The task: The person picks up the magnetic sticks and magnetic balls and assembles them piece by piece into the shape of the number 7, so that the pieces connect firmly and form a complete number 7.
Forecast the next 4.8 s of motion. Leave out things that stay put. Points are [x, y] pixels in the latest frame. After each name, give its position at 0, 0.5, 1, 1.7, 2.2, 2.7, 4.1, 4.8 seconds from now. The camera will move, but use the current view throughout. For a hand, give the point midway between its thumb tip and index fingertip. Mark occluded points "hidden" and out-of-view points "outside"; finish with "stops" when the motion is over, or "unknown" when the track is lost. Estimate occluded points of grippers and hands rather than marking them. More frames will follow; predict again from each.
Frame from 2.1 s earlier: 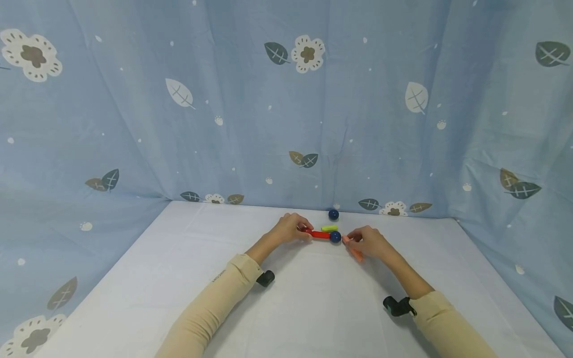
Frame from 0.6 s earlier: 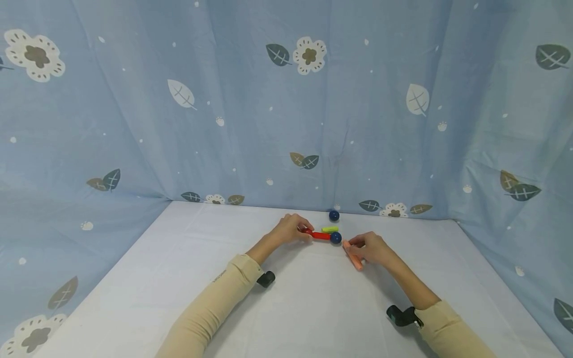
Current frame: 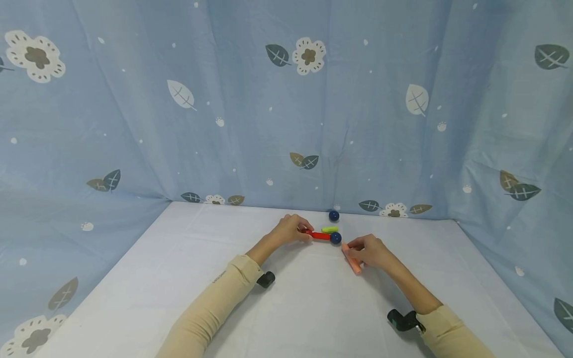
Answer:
orange magnetic stick: [352, 259] [349, 261] [346, 259] [345, 257] [339, 258] [336, 258] stops
right hand: [345, 253] [342, 253] [339, 252] [340, 251] [337, 250] [337, 251] [338, 247] [336, 235]

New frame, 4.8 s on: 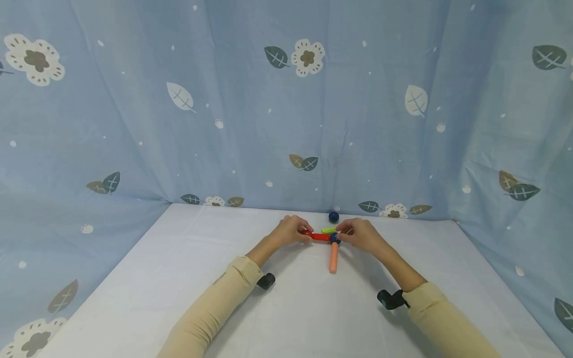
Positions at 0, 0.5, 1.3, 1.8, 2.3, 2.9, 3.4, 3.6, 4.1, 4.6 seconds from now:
right hand: [336, 236] [330, 233] [325, 231] [325, 232] [323, 232] [323, 232] [324, 230] [324, 228] [331, 225] [333, 230]

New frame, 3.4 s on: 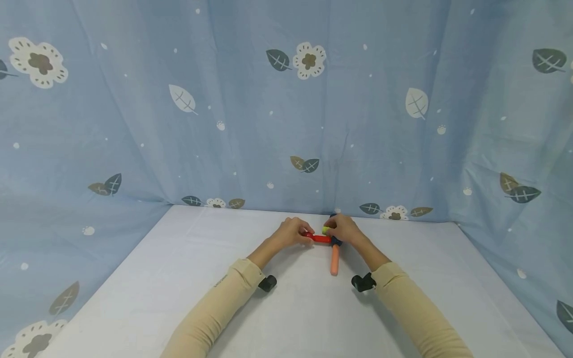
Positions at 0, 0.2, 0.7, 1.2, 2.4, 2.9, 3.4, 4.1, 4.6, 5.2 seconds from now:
yellow-green magnetic stick: [327, 231] [329, 228] [335, 226] [337, 230] [344, 245] [348, 254] [345, 261] [343, 269] [340, 272] [340, 276]
right hand: [325, 232] [325, 230] [332, 227] [334, 232] [341, 247] [344, 253] [342, 261] [339, 270] [337, 271] [336, 274]

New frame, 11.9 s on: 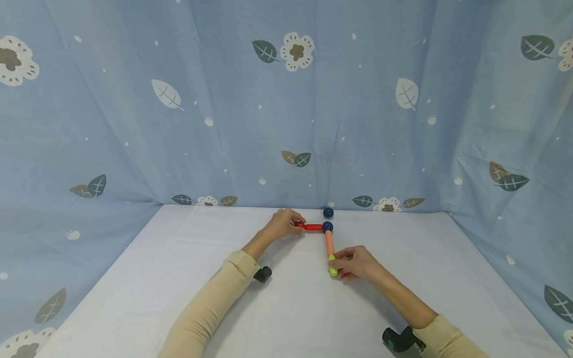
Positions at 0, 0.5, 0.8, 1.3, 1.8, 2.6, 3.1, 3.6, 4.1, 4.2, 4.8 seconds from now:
left hand: [303, 230] [303, 229] [302, 227] [301, 225] [315, 237] [326, 245] stops
right hand: [330, 265] [330, 264] [329, 264] [328, 263] [327, 263] [327, 263] [327, 263] [327, 263] [339, 249] [341, 246] [343, 235]

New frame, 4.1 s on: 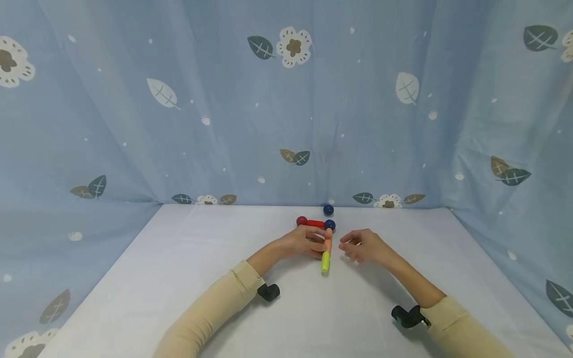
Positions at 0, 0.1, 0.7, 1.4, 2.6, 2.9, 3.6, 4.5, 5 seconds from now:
dark blue magnetic ball: [328, 210] [328, 210] [328, 210] [328, 210] [326, 211] [326, 210] [330, 211] [340, 214] [344, 220]
right hand: [340, 247] [341, 243] [344, 232] [336, 214] [325, 211] [325, 211] [330, 209] [340, 214] [344, 219]

